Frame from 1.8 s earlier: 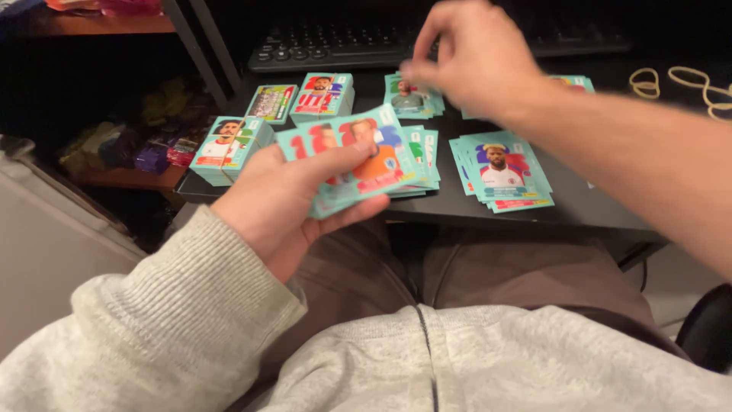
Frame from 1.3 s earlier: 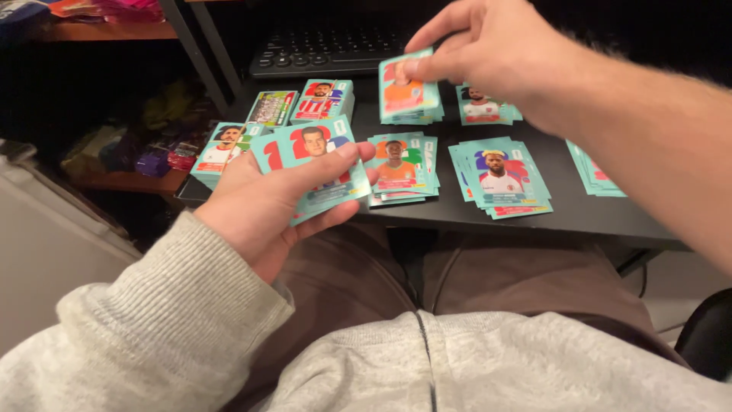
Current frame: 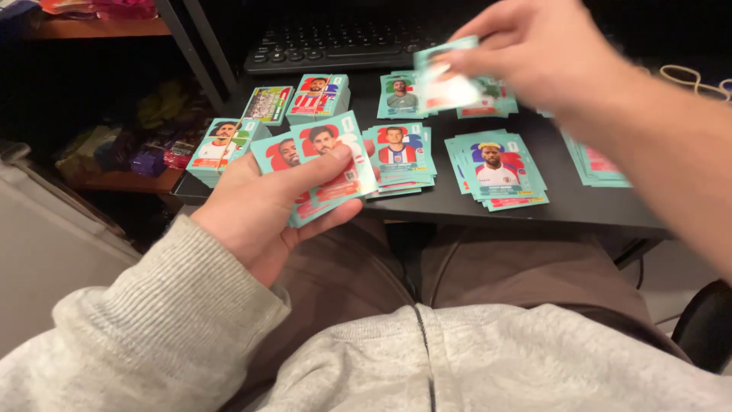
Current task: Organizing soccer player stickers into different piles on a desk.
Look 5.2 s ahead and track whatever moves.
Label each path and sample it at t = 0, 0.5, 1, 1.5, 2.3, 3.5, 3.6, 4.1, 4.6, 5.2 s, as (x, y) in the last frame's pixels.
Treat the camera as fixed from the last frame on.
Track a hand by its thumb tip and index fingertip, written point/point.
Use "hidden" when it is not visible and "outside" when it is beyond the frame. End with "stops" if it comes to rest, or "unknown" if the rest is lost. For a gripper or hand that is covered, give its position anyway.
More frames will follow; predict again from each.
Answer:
fanned stack of soccer stickers: (317, 168) (328, 167) (304, 169) (344, 171) (386, 187) (332, 167) (340, 169) (342, 152) (340, 159) (371, 150)
white-shirt player sticker: (447, 76) hidden hidden hidden (479, 92) (479, 92) (479, 92) (479, 92) (479, 92) hidden
red-shirt player sticker: (336, 158) (379, 135) (409, 155) hidden hidden hidden hidden hidden hidden hidden
red-shirt player sticker: (286, 162) (331, 163) (364, 135) (395, 141) (395, 141) hidden hidden hidden hidden hidden
Argentina player sticker: hidden hidden (307, 167) (440, 123) (503, 208) hidden hidden (492, 159) stops
red-shirt player sticker: hidden hidden hidden (350, 166) (407, 184) (403, 149) stops
red-shirt goalkeeper sticker: hidden hidden hidden hidden hidden (350, 162) (364, 164) (399, 92) stops
maroon-shirt player sticker: hidden hidden hidden hidden hidden hidden hidden (360, 144) (595, 100) (612, 151)
bearded white-shirt player sticker: hidden hidden hidden hidden hidden hidden hidden hidden (362, 153) (481, 86)
blue-shirt player sticker: hidden hidden hidden hidden hidden hidden hidden hidden (312, 143) (391, 146)
left hand: (340, 155)/(342, 147) (345, 142)/(367, 143) (317, 152)/(334, 146) (355, 156)/(379, 151) (409, 184)/(411, 180) (366, 163)/(361, 153) (375, 169)/(379, 150) (354, 142)/(363, 141) (367, 152)/(366, 150) (396, 140)/(401, 142)
right hand: (459, 69)/(457, 48) (378, 114)/(387, 126) (363, 119)/(384, 129) (432, 113)/(437, 122) (496, 194)/(481, 171) (382, 103)/(395, 126) (371, 144)/(395, 164) (403, 59)/(413, 61) (616, 82)/(606, 52) (478, 85)/(489, 49)

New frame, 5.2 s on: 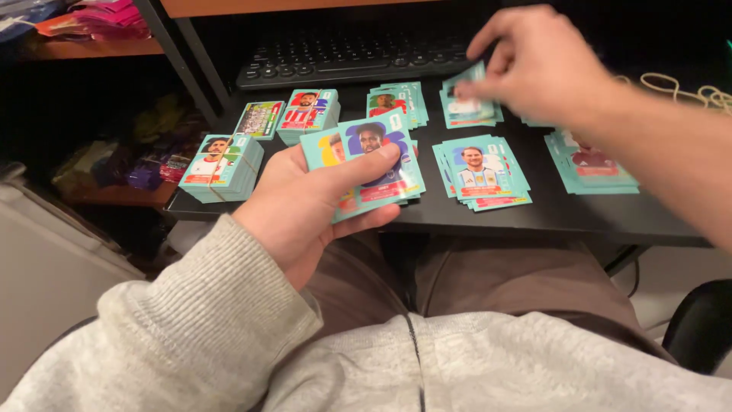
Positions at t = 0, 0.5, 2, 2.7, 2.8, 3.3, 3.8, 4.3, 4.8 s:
fanned stack of soccer stickers: (361, 164) (327, 181) (322, 174) (312, 167) (317, 168) (350, 171) (335, 190) (322, 178) (340, 194)
blue-shirt player sticker: (381, 160) (462, 118) hidden (479, 164) (479, 164) (479, 164) (479, 164) hidden hidden
yellow-shirt player sticker: (333, 160) (339, 176) (544, 98) stops
grey-shirt goalkeeper sticker: hidden hidden (342, 168) (383, 109) (389, 100) stops
Japan player sticker: hidden hidden hidden (357, 150) (387, 131) (581, 145) stops
Spain player sticker: hidden hidden hidden (305, 160) (325, 164) (366, 168) (439, 117) hidden hidden
blue-shirt player sticker: hidden hidden hidden hidden hidden hidden (348, 186) (356, 173) (394, 179)
left hand: (386, 154)/(391, 155) (347, 167)/(355, 170) (346, 158)/(347, 157) (343, 153)/(353, 152) (341, 155)/(352, 153) (387, 162)/(390, 158) (354, 180)/(362, 177) (363, 172)/(360, 171) (361, 175)/(385, 182)
right hand: (467, 97)/(476, 62) (476, 101)/(466, 83) (360, 115)/(374, 145) (459, 58)/(460, 58) (511, 71)/(508, 65) (584, 120)/(593, 100) (443, 111)/(447, 122) (368, 154)/(388, 173) (410, 157)/(428, 188)

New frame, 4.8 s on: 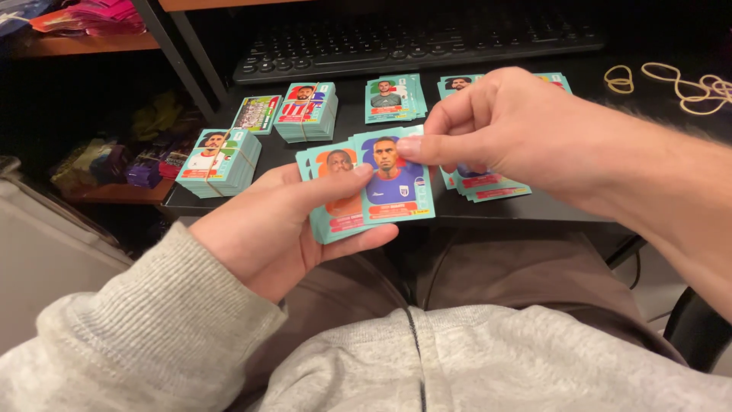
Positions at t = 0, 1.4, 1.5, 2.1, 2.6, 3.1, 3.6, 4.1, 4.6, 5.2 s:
fanned stack of soccer stickers: (340, 191) (360, 175) (361, 174) (307, 174) (326, 168) (316, 158) (331, 169) (341, 164) (343, 149) (337, 152)
orange-shirt player sticker: hidden (370, 170) (375, 168) (382, 159) stops
dark grey goalkeeper sticker: hidden hidden hidden (321, 168) (357, 165) (389, 101) stops
France player sticker: hidden hidden hidden hidden hidden (331, 151) (465, 116) hidden hidden (479, 158)
curly-haired Spain player sticker: hidden hidden hidden (273, 166) (291, 156) (283, 155) (343, 165) (370, 164) (401, 126) (480, 89)
left hand: (361, 171)/(385, 179) (381, 160)/(403, 158) (386, 162)/(393, 160) (333, 162)/(336, 153) (372, 161)/(368, 154) (333, 148)/(319, 150) (353, 151)/(364, 149) (383, 161)/(377, 153) (371, 136)/(376, 142) (349, 141)/(356, 143)
right hand: (410, 153)/(428, 184) (476, 154)/(481, 123) (471, 134)/(477, 118) (393, 145)/(390, 122) (377, 137)/(390, 157) (398, 98)/(405, 76) (478, 96)/(475, 93) (378, 135)/(400, 158) (411, 146)/(428, 153) (487, 91)/(493, 84)

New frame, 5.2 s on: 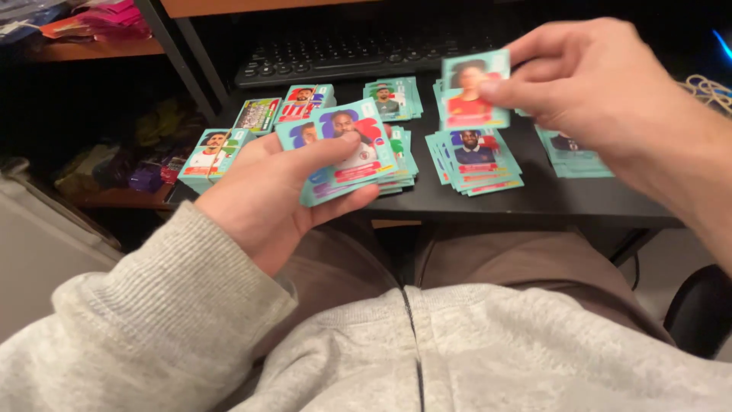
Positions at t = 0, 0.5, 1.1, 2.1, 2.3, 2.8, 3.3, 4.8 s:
fanned stack of soccer stickers: (337, 151) (341, 138) (353, 153) (352, 153) (321, 158) (308, 158) (361, 170) (339, 184)
curly-haired Spain player sticker: (476, 90) (459, 102) hidden hidden hidden hidden hidden hidden
white-shirt player sticker: (355, 143) (382, 125) (481, 161) hidden hidden hidden hidden hidden
light-blue-shirt player sticker: (307, 149) (336, 142) (400, 138) (482, 156) (482, 156) (482, 156) (482, 156) hidden
Germany player sticker: hidden hidden (349, 146) (436, 104) (454, 95) (454, 95) (454, 95) hidden
green-shirt goalkeeper sticker: hidden hidden hidden (372, 147) (392, 82) (390, 90) (388, 100) (388, 100)
Japan player sticker: hidden hidden hidden (328, 137) (334, 153) (402, 94) (581, 137) (581, 137)
Spain player sticker: hidden hidden hidden hidden hidden (314, 155) (378, 168) (392, 151)
blue-shirt player sticker: hidden hidden hidden hidden hidden hidden (330, 157) (465, 149)
left hand: (349, 139)/(356, 142) (350, 122)/(361, 133) (381, 141)/(388, 137) (371, 144)/(375, 141) (339, 145)/(341, 148) (326, 139)/(336, 136) (396, 165)/(391, 164) (357, 173)/(360, 172)
right hand: (483, 91)/(488, 86) (431, 43)/(430, 76) (397, 124)/(418, 145) (388, 124)/(397, 138) (398, 68)/(400, 61) (409, 76)/(419, 85) (550, 94)/(557, 75) (425, 109)/(430, 111)

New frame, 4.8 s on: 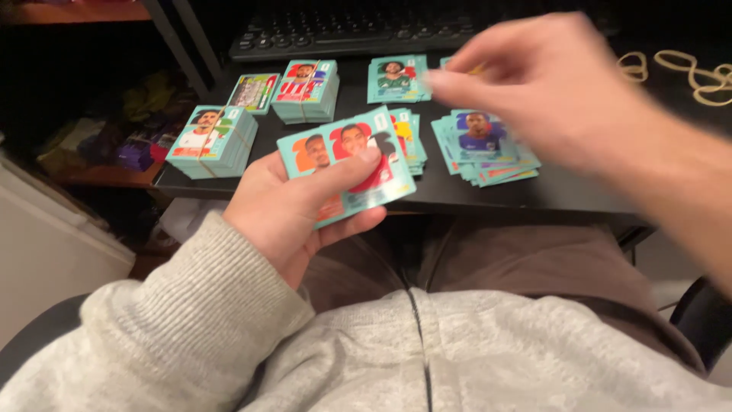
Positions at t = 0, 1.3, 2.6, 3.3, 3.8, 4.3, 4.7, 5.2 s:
fanned stack of soccer stickers: (345, 167) (355, 143) (332, 147) (292, 148) (325, 140) (333, 141) (353, 138) (361, 149)
orange-shirt player sticker: (316, 169) hidden (395, 137) hidden hidden hidden hidden hidden
bright green goalkeeper sticker: hidden (416, 114) hidden (562, 74) stops
red-shirt goalkeeper sticker: hidden (356, 143) (408, 64) (398, 77) stops
red-and-white striped player sticker: hidden hidden (346, 145) (385, 140) (396, 140) (396, 140) hidden hidden
bearded white-shirt player sticker: hidden hidden hidden (309, 143) (473, 64) (474, 76) hidden hidden
red-shirt player sticker: hidden hidden hidden (259, 149) (335, 137) (429, 69) hidden hidden
white-shirt player sticker: hidden hidden hidden hidden hidden (341, 134) (379, 128) (483, 152)
Argentina player sticker: hidden hidden hidden hidden hidden hidden (332, 117) (391, 143)
left hand: (366, 157)/(367, 156) (369, 123)/(383, 124) (355, 136)/(357, 138) (316, 134)/(311, 137) (350, 124)/(356, 125) (355, 123)/(359, 125) (381, 126)/(373, 130) (401, 142)/(397, 136)
right hand: (440, 89)/(443, 92) (418, 95)/(420, 102) (406, 55)/(432, 67) (392, 134)/(397, 97) (464, 58)/(483, 35) (445, 48)/(446, 62) (392, 105)/(423, 136) (402, 117)/(426, 140)

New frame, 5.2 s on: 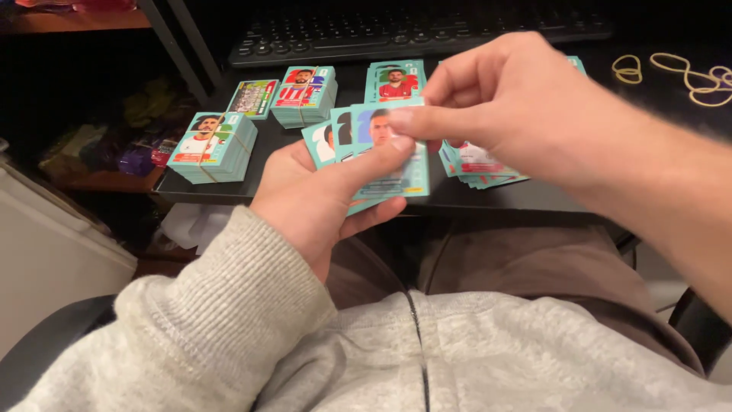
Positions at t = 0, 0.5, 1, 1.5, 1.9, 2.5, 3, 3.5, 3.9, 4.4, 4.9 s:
fanned stack of soccer stickers: (360, 154) (357, 156) (341, 161) (345, 161) (356, 171) (368, 181) (356, 172) (386, 171) (366, 162) (319, 169) (299, 169)
Argentina player sticker: (389, 150) (478, 156) (478, 156) (478, 156) (478, 156) (478, 156) (478, 156) (478, 156) hidden hidden hidden
Germany player sticker: (344, 132) (375, 147) (575, 76) (590, 108) (603, 136) (605, 133) (474, 66) (462, 75) (462, 75) hidden hidden
Japan player sticker: hidden (326, 143) (357, 157) (409, 151) (429, 161) (449, 165) (431, 155) (537, 97) (557, 107) (582, 121) hidden
bearded white-shirt player sticker: hidden hidden hidden (343, 158) (358, 168) (372, 178) (358, 170) (387, 171) (397, 153) hidden hidden
Spain player sticker: hidden hidden hidden hidden hidden hidden hidden hidden (345, 159) (339, 162) (400, 143)
white-shirt player sticker: hidden hidden hidden hidden hidden hidden hidden hidden hidden (289, 163) (355, 126)
left hand: (400, 148)/(396, 142) (369, 147)/(377, 138) (350, 146)/(361, 147) (390, 146)/(394, 143) (392, 162)/(397, 166) (407, 170)/(412, 171) (391, 158)/(398, 164) (391, 149)/(413, 151) (395, 157)/(402, 152) (334, 164)/(340, 161) (307, 148)/(320, 144)
right hand: (401, 122)/(424, 146) (394, 128)/(401, 136) (597, 59)/(591, 39) (413, 128)/(427, 149) (555, 99)/(558, 89) (613, 134)/(640, 97) (465, 57)/(484, 34) (558, 94)/(559, 98) (423, 140)/(428, 157) (346, 145)/(364, 158) (350, 111)/(375, 119)

